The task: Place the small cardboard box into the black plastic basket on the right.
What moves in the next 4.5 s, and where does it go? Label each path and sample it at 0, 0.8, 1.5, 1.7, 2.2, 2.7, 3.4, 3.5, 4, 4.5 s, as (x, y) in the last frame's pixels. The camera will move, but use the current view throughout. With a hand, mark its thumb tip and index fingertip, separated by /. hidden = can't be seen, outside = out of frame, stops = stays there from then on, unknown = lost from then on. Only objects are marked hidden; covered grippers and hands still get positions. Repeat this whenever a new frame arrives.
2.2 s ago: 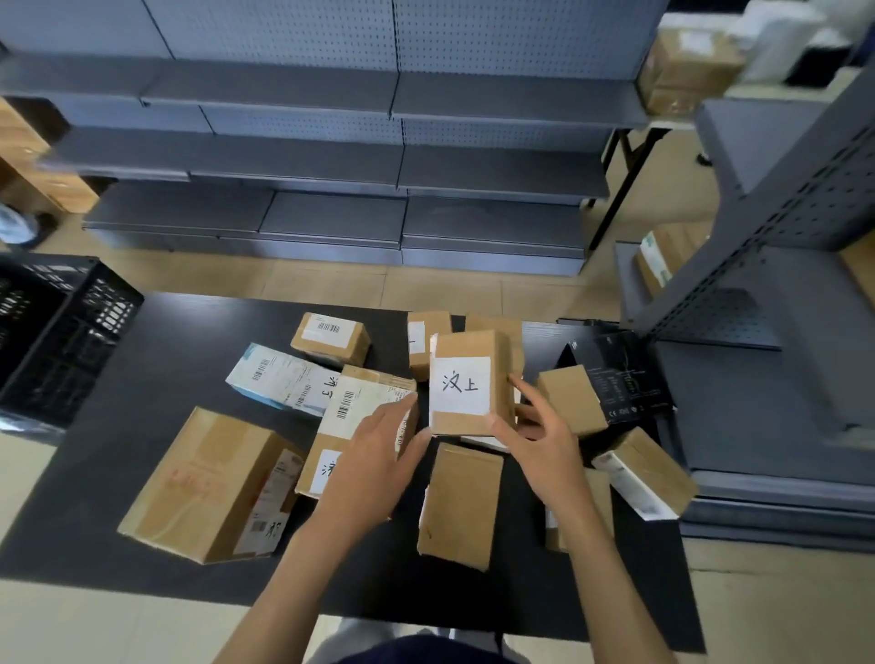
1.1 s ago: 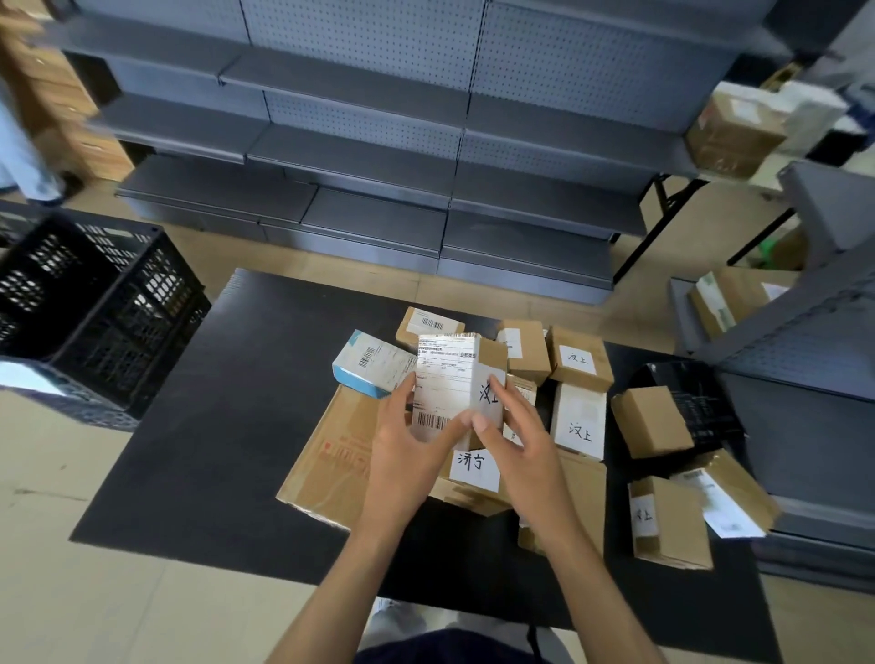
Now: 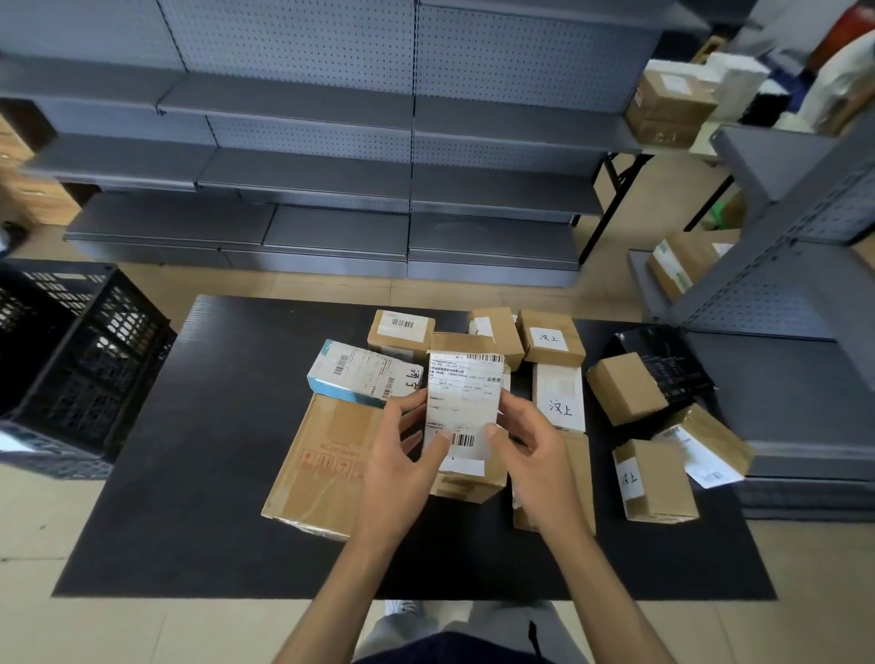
small cardboard box labeled 汶上: (463, 400) (481, 402) (481, 382) (442, 392) (249, 533) outside outside outside outside outside
left hand: (449, 431)/(428, 397) (453, 417)/(449, 382) (475, 412)/(448, 385) (438, 421)/(411, 403) (246, 594)/(214, 570) outside outside outside outside outside
right hand: (488, 429)/(495, 390) (508, 423)/(516, 386) (554, 412)/(550, 386) (546, 426)/(539, 394) (402, 470)/(389, 437) (49, 638)/(45, 588) outside outside outside outside

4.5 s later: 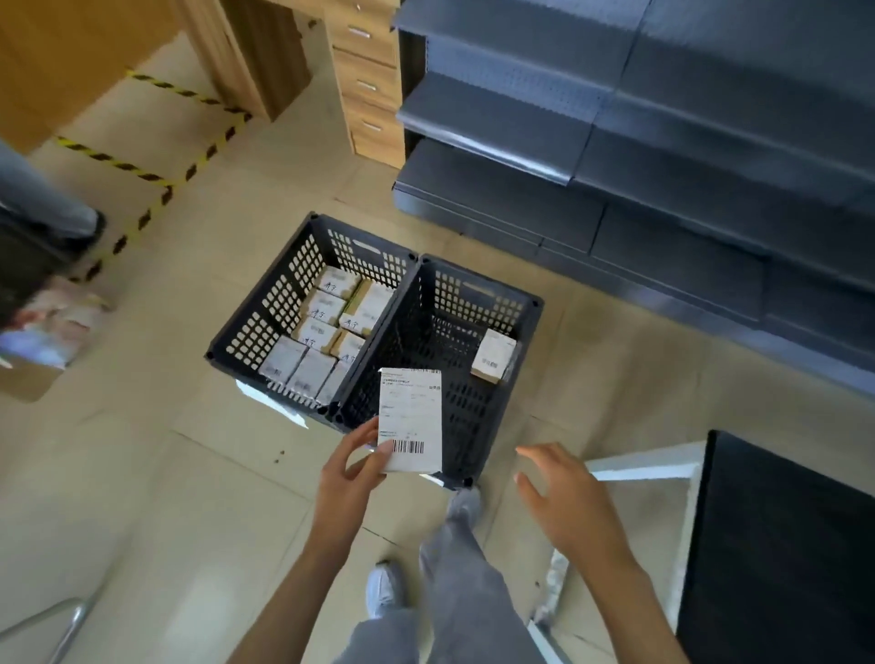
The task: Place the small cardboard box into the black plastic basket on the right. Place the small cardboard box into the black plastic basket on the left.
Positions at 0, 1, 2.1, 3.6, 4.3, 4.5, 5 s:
small cardboard box labeled 汶上: (410, 419) (460, 344) stops
left hand: (385, 446)/(380, 420) (453, 347)/(446, 342) (470, 352)/(449, 329) (468, 365)/(468, 338) (448, 370)/(448, 342) (453, 377)/(460, 347) (502, 468)/(516, 452)
right hand: (520, 473)/(518, 450) (503, 385)/(520, 358) (499, 400)/(519, 367) (503, 388)/(522, 357) (544, 383)/(551, 365) (555, 393)/(567, 374) (613, 608)/(636, 594)

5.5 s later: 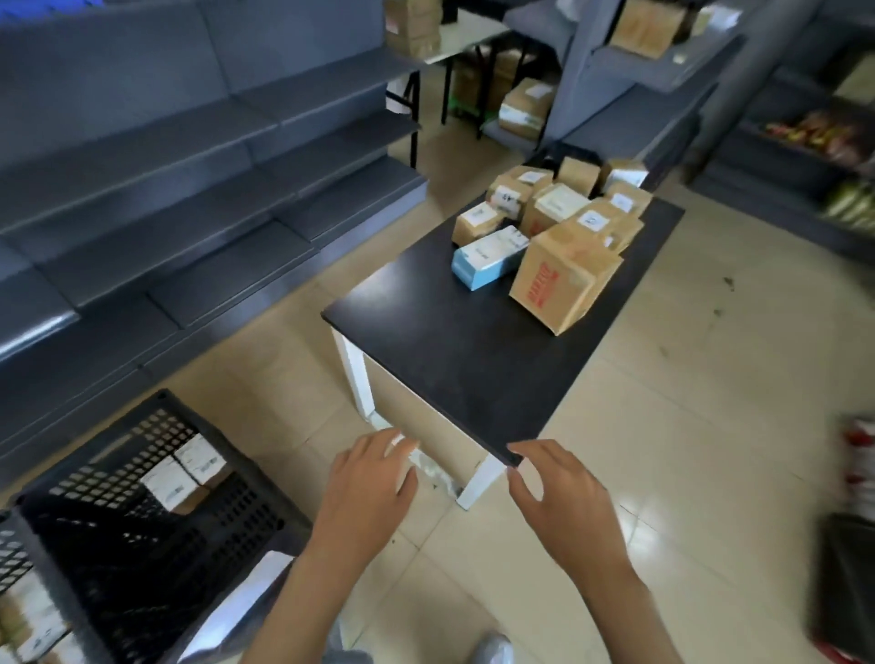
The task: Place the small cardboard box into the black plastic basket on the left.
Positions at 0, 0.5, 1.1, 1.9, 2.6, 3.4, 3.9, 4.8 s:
small cardboard box labeled 济宁: (507, 196) (507, 196) (507, 196) (507, 196) (507, 196) (503, 191) (527, 149) (573, 179)
left hand: (405, 469)/(411, 447) (589, 444)/(590, 420) (645, 283)/(640, 268) (641, 220)/(628, 209) (578, 187)/(566, 182) (577, 199)/(565, 198) (574, 174)/(557, 172) (600, 178)/(558, 161)
right hand: (513, 476)/(514, 456) (710, 455)/(707, 436) (726, 302)/(722, 294) (696, 206)/(682, 201) (607, 163)/(596, 166) (518, 201)/(513, 185) (545, 151)/(535, 132) (603, 139)/(581, 138)

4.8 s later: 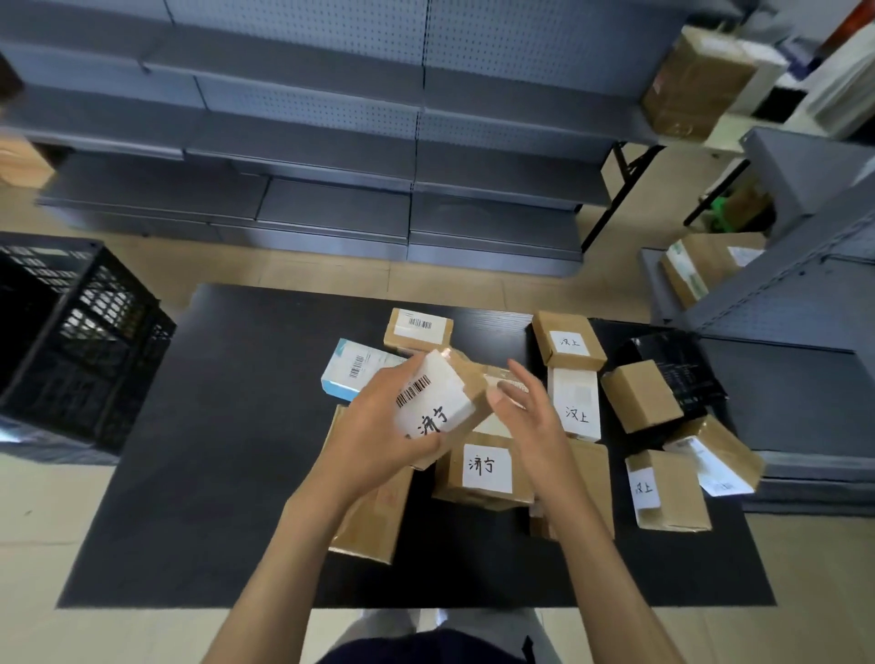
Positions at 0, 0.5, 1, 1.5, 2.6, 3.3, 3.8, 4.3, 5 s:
small cardboard box labeled 济宁: (440, 398) (441, 406) (420, 420) (432, 416) (450, 403) (528, 431) (429, 474) outside outside
left hand: (447, 436)/(421, 355) (413, 418)/(387, 362) (374, 412)/(371, 401) (396, 433)/(379, 391) (406, 420)/(396, 396) (503, 437)/(479, 401) (402, 513)/(373, 491) outside outside
right hand: (489, 389)/(505, 357) (487, 398)/(495, 379) (466, 422)/(470, 410) (486, 424)/(485, 412) (495, 444)/(505, 407) (586, 408)/(579, 402) (502, 432)/(490, 415) (204, 575)/(185, 513) outside

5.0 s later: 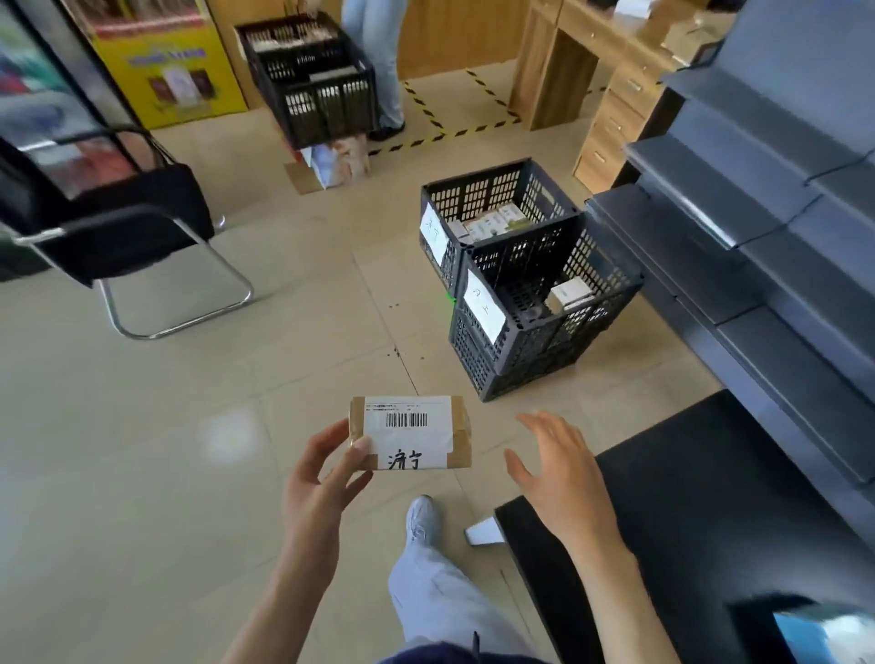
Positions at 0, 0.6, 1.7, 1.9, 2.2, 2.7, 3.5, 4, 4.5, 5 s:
small cardboard box labeled 济宁: (410, 433) (390, 243) (471, 143) (486, 155) (502, 179) (518, 199) (511, 212) stops
left hand: (365, 446)/(357, 424) (355, 221)/(350, 222) (459, 112)/(456, 115) (477, 127)/(474, 129) (496, 155)/(493, 156) (515, 180)/(513, 177) (497, 203)/(523, 193) (507, 197)/(526, 190) (508, 196)/(529, 190) (501, 201)/(528, 190)
right hand: (510, 451)/(521, 414) (455, 258)/(464, 245) (505, 157)/(513, 160) (511, 172)/(520, 175) (516, 203)/(531, 206) (517, 223)/(542, 222) (510, 218)/(542, 220) (508, 212)/(542, 217) stops

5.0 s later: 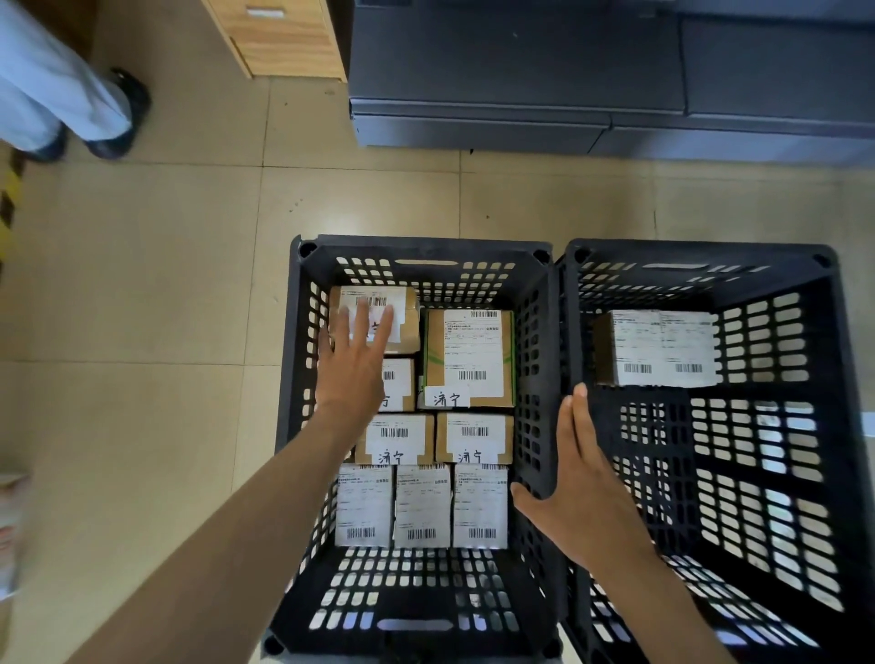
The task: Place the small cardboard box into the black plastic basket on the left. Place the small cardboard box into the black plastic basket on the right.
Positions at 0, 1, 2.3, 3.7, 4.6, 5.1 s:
left hand: (365, 372)/(384, 302) (400, 431)/(385, 361) unknown
right hand: (505, 482)/(576, 392) (528, 490)/(578, 397) unknown

